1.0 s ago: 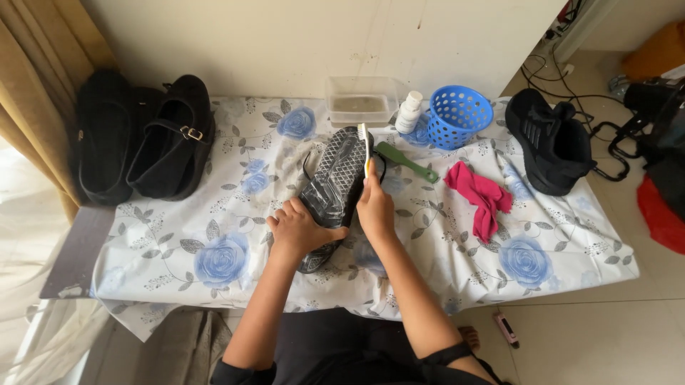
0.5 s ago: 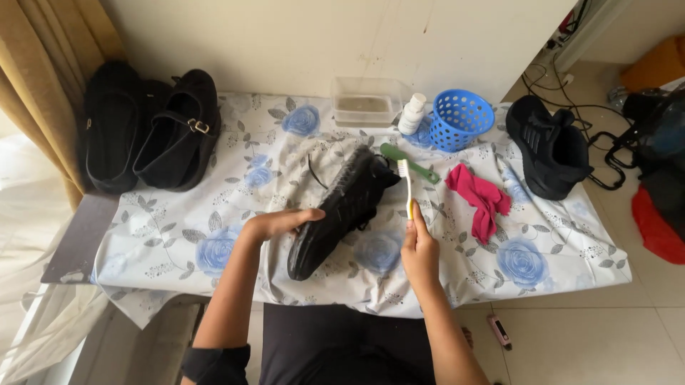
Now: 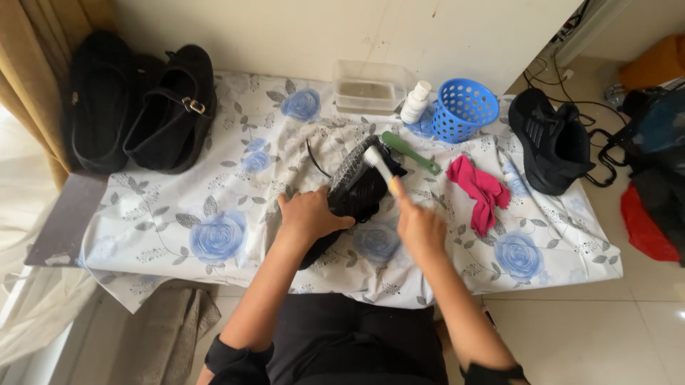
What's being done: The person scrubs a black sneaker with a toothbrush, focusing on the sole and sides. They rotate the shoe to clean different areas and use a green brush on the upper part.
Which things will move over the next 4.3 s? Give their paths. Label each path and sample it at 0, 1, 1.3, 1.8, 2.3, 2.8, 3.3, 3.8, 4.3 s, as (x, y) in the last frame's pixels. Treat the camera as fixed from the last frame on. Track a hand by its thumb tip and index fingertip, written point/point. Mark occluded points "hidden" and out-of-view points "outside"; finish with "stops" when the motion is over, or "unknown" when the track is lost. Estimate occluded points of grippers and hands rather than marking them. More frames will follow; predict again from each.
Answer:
black lace-up sneaker: (351, 196) (352, 191) (350, 193) (351, 195) (347, 195) (341, 204) (329, 200) stops
white and yellow toothbrush: (391, 181) (377, 215) (369, 227) (344, 251) (356, 222) (365, 192) (333, 205) (354, 183) (341, 184)
left hand: (358, 222)/(327, 190) (330, 231)/(308, 210) (320, 224)/(308, 210) (307, 218)/(309, 210) (306, 217)/(307, 209) (304, 234)/(295, 210) (298, 222)/(293, 199) (293, 209)/(287, 195) (294, 206)/(288, 194)
right hand: (399, 204)/(391, 177) (389, 242)/(379, 215) (379, 254)/(367, 231) (357, 290)/(347, 256) (367, 256)/(356, 227) (380, 168)/(396, 176) (358, 180)/(366, 192) (378, 164)/(385, 174) (364, 164)/(372, 172)

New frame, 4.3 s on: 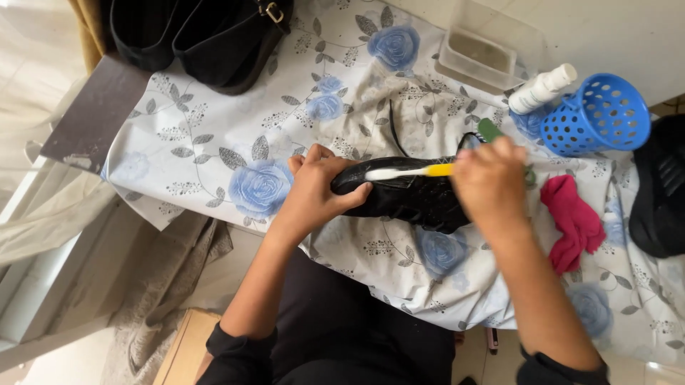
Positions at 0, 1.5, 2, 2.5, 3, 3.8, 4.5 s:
black lace-up sneaker: (412, 190) (439, 210) (440, 209) stops
white and yellow toothbrush: (423, 171) (532, 203) (470, 197) (461, 194) (515, 199) (516, 196) (512, 181)
left hand: (369, 191)/(362, 171) (378, 212)/(374, 189) (383, 209)/(374, 190) (382, 217)/(373, 196) (385, 216)/(377, 197) (383, 218)/(375, 193) (382, 211)/(374, 197)
right hand: (462, 158)/(468, 169) (578, 203)/(575, 226) (512, 193)/(511, 207) (501, 190)/(502, 202) (546, 204)/(540, 215) (544, 199)/(535, 213) (542, 185)/(532, 204)

